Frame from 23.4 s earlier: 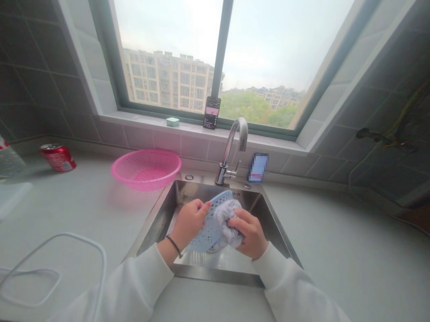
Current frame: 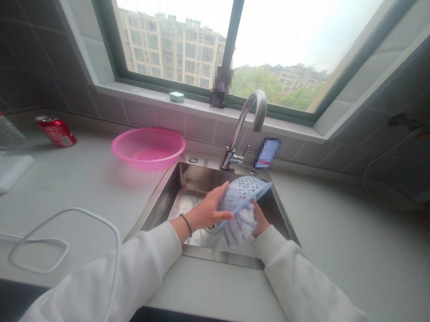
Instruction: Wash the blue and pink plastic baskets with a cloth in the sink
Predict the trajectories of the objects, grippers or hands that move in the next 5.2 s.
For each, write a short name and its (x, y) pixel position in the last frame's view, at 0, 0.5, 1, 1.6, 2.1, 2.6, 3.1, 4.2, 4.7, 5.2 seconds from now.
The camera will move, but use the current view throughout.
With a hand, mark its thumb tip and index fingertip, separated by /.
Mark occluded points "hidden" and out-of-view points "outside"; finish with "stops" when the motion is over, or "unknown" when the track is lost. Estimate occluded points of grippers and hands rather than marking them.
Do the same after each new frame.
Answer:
blue plastic basket: (243, 196) (247, 194) (242, 194) (248, 199) (251, 201) (252, 197) (226, 168) (205, 173) (199, 163) (169, 147)
pink plastic basket: (148, 148) (148, 148) (148, 148) (148, 148) (148, 148) (148, 148) (148, 148) (148, 148) (116, 141) (108, 100)
white striped cloth: (239, 225) (235, 232) (234, 227) (228, 222) (228, 209) (233, 204) (256, 204) hidden (228, 218) (196, 213)
left hand: (237, 220)/(228, 183) (236, 214)/(227, 183) (223, 189)/(223, 179) (227, 194)/(227, 182) (228, 196)/(230, 184) (229, 195)/(227, 182) (195, 180)/(195, 161) (174, 160)/(171, 154) (139, 152)/(133, 151) (128, 145)/(125, 150)
right hand: (244, 199)/(231, 201) (228, 207)/(227, 200) (231, 212)/(228, 209) (229, 217)/(224, 213) (232, 205)/(228, 199) (237, 202)/(233, 197) (258, 192)/(261, 179) unknown

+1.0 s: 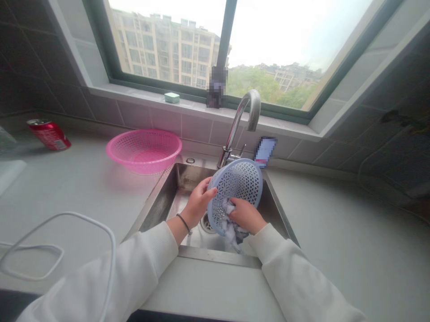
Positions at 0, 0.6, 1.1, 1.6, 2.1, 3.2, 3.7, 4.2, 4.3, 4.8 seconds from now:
blue plastic basket: (236, 192) (242, 198) (245, 199) (246, 195) (221, 167) (201, 172) (193, 163) (162, 147) stops
pink plastic basket: (144, 150) (144, 150) (144, 150) (144, 150) (144, 150) (144, 150) (111, 143) (104, 105) (127, 118) (210, 192)
white striped cloth: (232, 225) (226, 221) (225, 208) (230, 203) (253, 202) hidden (225, 217) (192, 213) (185, 212) (255, 220)
left hand: (219, 188)/(220, 178) (223, 193)/(224, 180) (224, 195)/(226, 183) (225, 194)/(224, 181) (190, 179)/(191, 161) (170, 161)/(167, 154) (135, 153)/(128, 152) (121, 146)/(119, 151) (112, 148)/(118, 157) (160, 172)/(163, 184)
right hand: (229, 211)/(226, 208) (227, 216)/(222, 212) (230, 203)/(226, 198) (235, 200)/(231, 195) (255, 190)/(258, 177) unknown

